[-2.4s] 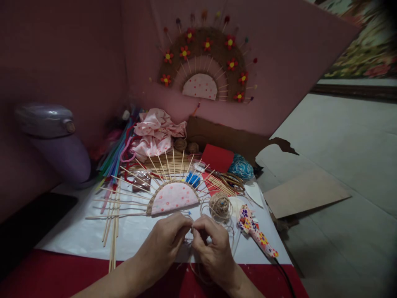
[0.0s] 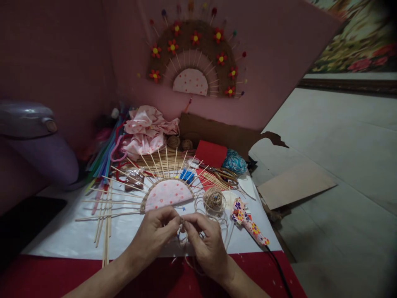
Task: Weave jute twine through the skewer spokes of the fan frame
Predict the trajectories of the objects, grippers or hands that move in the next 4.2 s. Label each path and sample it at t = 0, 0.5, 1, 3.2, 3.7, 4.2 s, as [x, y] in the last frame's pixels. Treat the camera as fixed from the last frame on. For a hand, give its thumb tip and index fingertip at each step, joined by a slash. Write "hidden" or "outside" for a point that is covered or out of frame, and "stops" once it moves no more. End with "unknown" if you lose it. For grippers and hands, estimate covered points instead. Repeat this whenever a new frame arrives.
left hand: [180, 217]/[178, 230] [179, 225]/[177, 237] [181, 220]/[177, 234] unknown

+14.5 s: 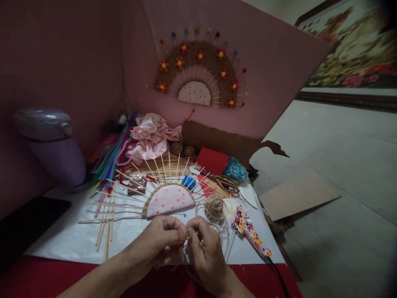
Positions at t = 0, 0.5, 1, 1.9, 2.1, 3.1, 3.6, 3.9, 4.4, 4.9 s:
jute twine strand: [187, 238] [187, 236] [186, 230] [186, 234] [186, 233] [186, 230] [186, 231] [186, 233] stops
left hand: [191, 233]/[183, 242] [191, 233]/[182, 240] [189, 221]/[181, 230] [181, 232]/[186, 239] [182, 232]/[187, 238] [189, 226]/[187, 235] [187, 225]/[186, 236] [186, 228]/[189, 237] [184, 236]/[187, 243] [191, 225]/[182, 234]

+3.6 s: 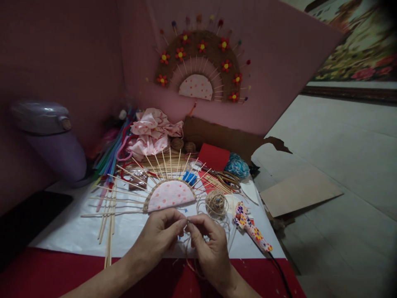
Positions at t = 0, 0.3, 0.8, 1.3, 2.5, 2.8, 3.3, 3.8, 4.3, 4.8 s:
left hand: [188, 220]/[187, 230] [187, 223]/[190, 231] [185, 230]/[188, 237] [191, 219]/[183, 228] [187, 225]/[185, 232] [186, 226]/[185, 236] [189, 218]/[185, 233] [189, 227]/[191, 234] [188, 220]/[186, 232] [189, 217]/[184, 230]
right hand: [190, 224]/[185, 225] [191, 225]/[187, 227] [192, 228]/[187, 229] [192, 230]/[186, 230] [191, 231]/[187, 232] [192, 231]/[188, 231] [194, 237]/[186, 234] [196, 232]/[190, 232] [194, 228]/[191, 230] [190, 231]/[186, 235]

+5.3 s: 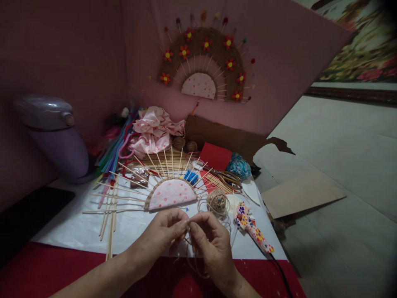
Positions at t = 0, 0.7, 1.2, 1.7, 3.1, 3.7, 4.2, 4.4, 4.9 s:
right hand: [193, 225]/[190, 227] [194, 222]/[192, 226] [193, 223]/[190, 228] [192, 226]/[190, 231] [190, 228]/[187, 233] [190, 227]/[186, 231] [192, 224]/[190, 221] [196, 219]/[196, 215] [192, 223]/[190, 222]

